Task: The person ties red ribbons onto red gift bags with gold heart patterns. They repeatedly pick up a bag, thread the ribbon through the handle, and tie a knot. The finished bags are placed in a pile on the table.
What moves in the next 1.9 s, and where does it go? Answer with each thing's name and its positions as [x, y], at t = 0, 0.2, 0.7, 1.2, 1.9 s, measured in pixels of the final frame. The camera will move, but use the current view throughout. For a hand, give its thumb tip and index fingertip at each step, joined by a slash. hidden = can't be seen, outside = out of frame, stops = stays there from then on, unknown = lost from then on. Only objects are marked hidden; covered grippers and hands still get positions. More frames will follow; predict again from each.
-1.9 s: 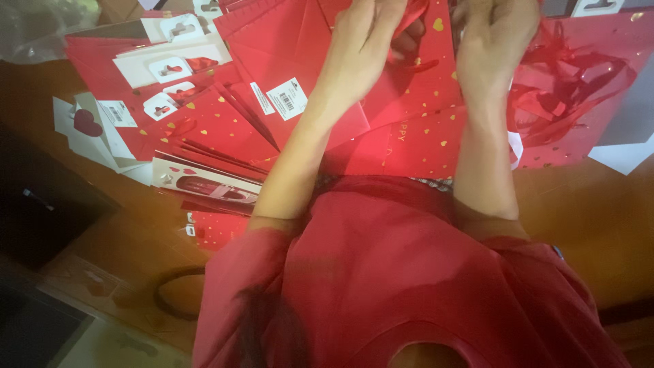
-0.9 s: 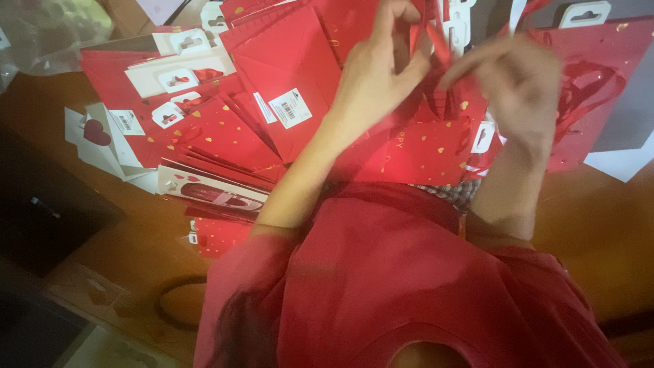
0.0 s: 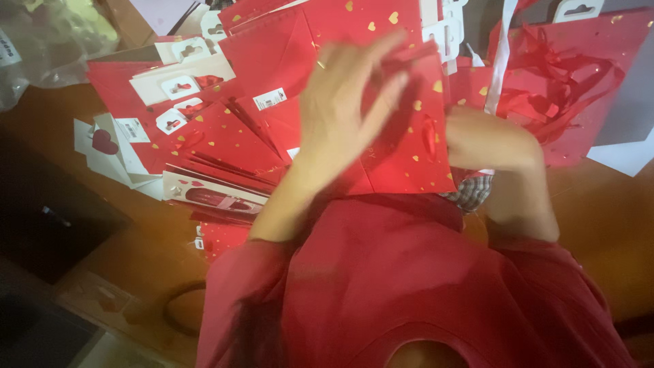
red gift bag with gold hearts: [373, 138] [371, 139] [359, 155] stops
red ribbon: [430, 135] [430, 131] [417, 137] stops
left hand: [403, 79]/[400, 31] [401, 79]/[398, 43] [388, 49]/[407, 14] [413, 39]/[400, 24] [426, 62]/[414, 8]
right hand: [432, 148]/[429, 140] [453, 130]/[446, 125] [526, 42]/[518, 33] [519, 3]/[538, 17] outside

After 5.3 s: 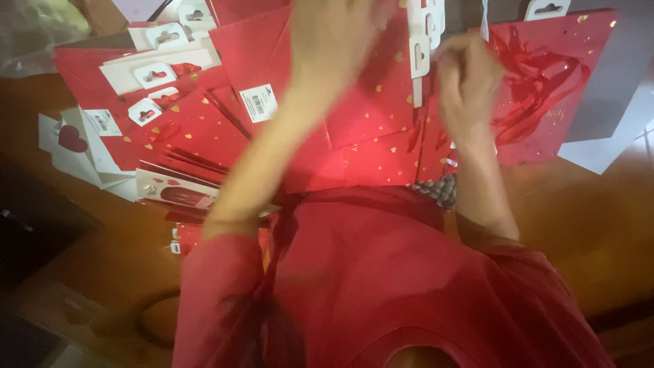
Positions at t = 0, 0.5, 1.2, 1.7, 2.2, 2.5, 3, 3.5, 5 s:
red gift bag with gold hearts: [322, 77] [319, 79] [322, 83] [319, 85] [336, 90] [334, 85] [333, 86] [336, 85] [328, 79]
red ribbon: hidden hidden [395, 116] [400, 114] [363, 70] [369, 63] [372, 59] [370, 84] [383, 73]
left hand: [387, 1]/outside [411, 96]/[385, 63] [378, 104]/[372, 80] [383, 99]/[378, 94] [323, 57]/[323, 54] [325, 44]/[343, 38] [348, 54]/[358, 53] [368, 36]/[370, 43] [379, 29]/[387, 44]
right hand: [450, 58]/[445, 54] [426, 54]/[425, 40] [398, 97]/[398, 93] [408, 102]/[407, 103] [421, 85]/[418, 89] [418, 86]/[459, 39] [396, 90]/[398, 84] [383, 118]/[393, 104] [414, 58]/[412, 44]

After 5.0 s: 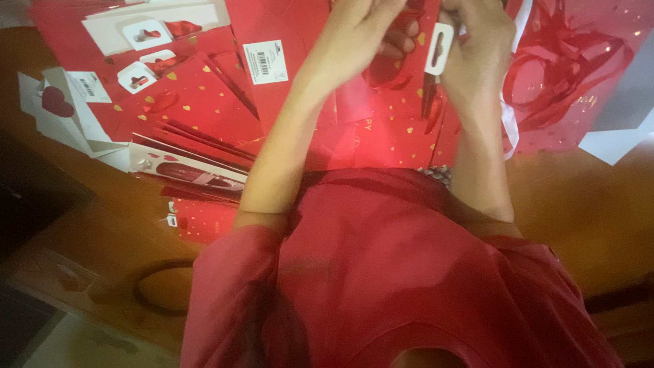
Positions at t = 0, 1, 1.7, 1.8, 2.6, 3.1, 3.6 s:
red gift bag with gold hearts: [337, 46] [338, 52] [333, 53] [332, 53] [346, 87] [340, 121] [336, 122]
red ribbon: [401, 41] [411, 42] hidden hidden hidden hidden [413, 120]
left hand: outside/[407, 5] [399, 14]/[406, 22] [434, 66]/[425, 2] [423, 65]/outside [426, 142]/[451, 75] [433, 38]/[438, 9] [414, 40]/[420, 22]
right hand: [438, 24]/[439, 7] outside outside outside [429, 90]/[429, 84] [421, 144]/[405, 128] [544, 29]/[554, 16]

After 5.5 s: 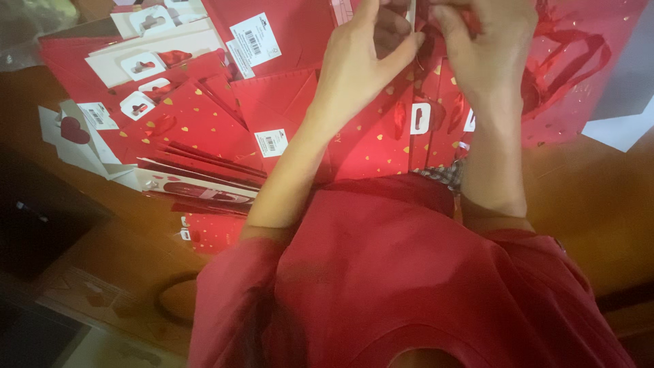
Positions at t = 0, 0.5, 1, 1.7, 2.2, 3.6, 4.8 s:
cream and red gift bag with truck picture: [322, 20] [325, 23] [320, 23] [334, 24] outside outside outside
red ribbon: [429, 26] [436, 32] [410, 17] outside outside outside [397, 3]
left hand: [420, 35]/[401, 0] [431, 45]/[404, 7] [412, 16]/[405, 8] outside outside outside outside
right hand: [450, 12]/[452, 3] [448, 3]/outside [446, 5]/outside [435, 24]/outside [437, 12]/outside outside outside

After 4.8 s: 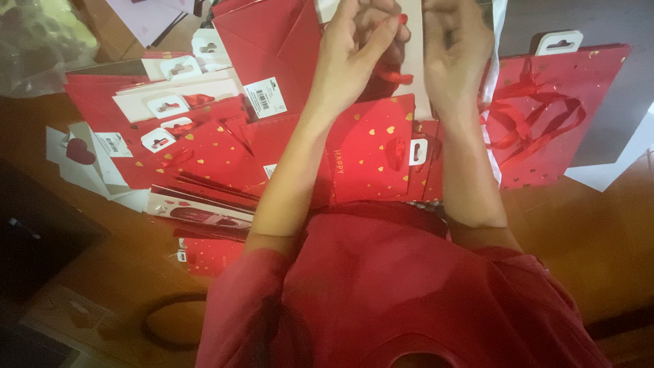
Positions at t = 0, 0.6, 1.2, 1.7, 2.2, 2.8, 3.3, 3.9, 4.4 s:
red ribbon: [393, 66] [400, 58] [402, 54] [407, 52] [408, 55] [407, 53] [411, 41] stops
left hand: [392, 19]/[390, 2] [397, 20]/[406, 15] [398, 25]/[408, 13] [400, 28]/[409, 16] [404, 34]/[414, 14] [398, 25]/[402, 11] [397, 20]/[399, 8] [401, 25]/[397, 23] [402, 21]/[400, 17]
right hand: [436, 14]/[435, 4] [425, 18]/[431, 18] [427, 20]/[431, 20] [429, 19]/[433, 21] [426, 22]/[430, 19] [443, 16]/[447, 16] outside [455, 13]/outside [457, 13]/outside

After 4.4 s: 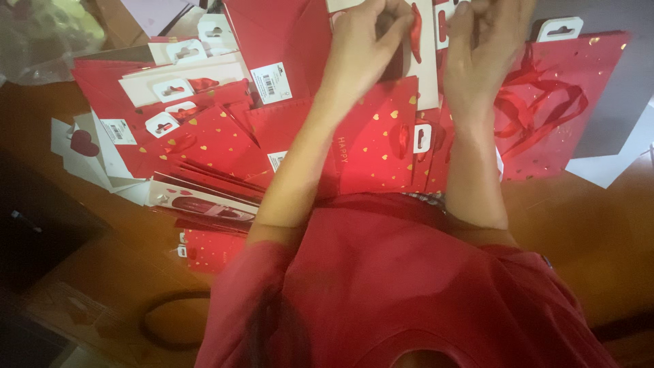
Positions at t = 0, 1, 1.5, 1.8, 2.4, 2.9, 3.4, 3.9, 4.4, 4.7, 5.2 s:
cream and red gift bag with truck picture: [329, 43] [412, 32] [341, 136] [344, 145] stops
red gift bag with gold hearts: hidden hidden [343, 30] [343, 30] [343, 30] [334, 28] [320, 40] [326, 40] [326, 40] [326, 40] [317, 45]
red ribbon: [416, 33] [542, 65] [409, 136] [417, 141] stops
red ribbon: hidden hidden hidden hidden hidden [399, 99] [370, 94] [398, 56] [382, 50] [395, 71] [364, 96]
white paper tag: hidden hidden [347, 6] [353, 9] [363, 14] [390, 26] [420, 38] [414, 74] [395, 150] [393, 168] [393, 168]
left hand: [407, 17]/[404, 13] [343, 23]/outside [367, 79]/[368, 53] [367, 10]/outside outside [407, 63]/[394, 62] [398, 25]/[387, 24] [399, 26]/[407, 30] [389, 12]/[390, 25] [396, 17]/[381, 20] [391, 23]/[379, 11]
right hand: [462, 9]/outside [560, 69]/[576, 56] [443, 141]/[449, 141] [429, 113]/[434, 115] [464, 38]/[462, 39] [458, 14]/[470, 6] [423, 55]/[434, 29] [398, 89]/[409, 70] [409, 136]/[401, 122] [454, 39]/[461, 6] [418, 65]/[409, 38]

